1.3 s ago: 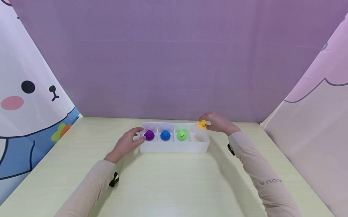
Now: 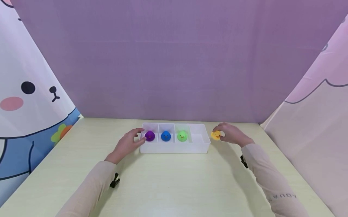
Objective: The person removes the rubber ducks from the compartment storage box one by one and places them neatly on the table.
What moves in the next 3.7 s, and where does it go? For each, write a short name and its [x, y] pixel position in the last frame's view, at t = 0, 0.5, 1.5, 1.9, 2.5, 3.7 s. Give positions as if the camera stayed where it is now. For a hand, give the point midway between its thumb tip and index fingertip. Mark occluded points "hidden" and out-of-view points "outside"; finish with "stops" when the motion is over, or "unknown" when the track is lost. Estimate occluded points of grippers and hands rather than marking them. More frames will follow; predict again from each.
right hand: [216, 136] [215, 141] [216, 141] [216, 136] [208, 130] [185, 132]

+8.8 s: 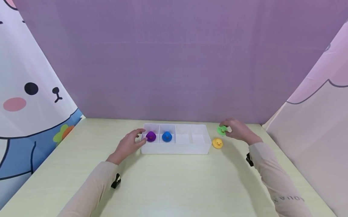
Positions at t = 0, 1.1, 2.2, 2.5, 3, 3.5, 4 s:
green rubber duck: [222, 130] [228, 143] stops
right hand: [222, 130] [229, 143] [230, 144] [230, 142] [225, 137] [214, 135] [201, 133]

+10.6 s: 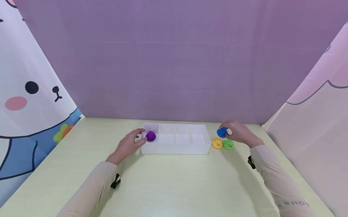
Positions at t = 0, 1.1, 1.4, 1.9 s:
blue rubber duck: [222, 133] [239, 141] [240, 144] [239, 145]
right hand: [222, 133] [240, 142] [241, 145] [240, 146]

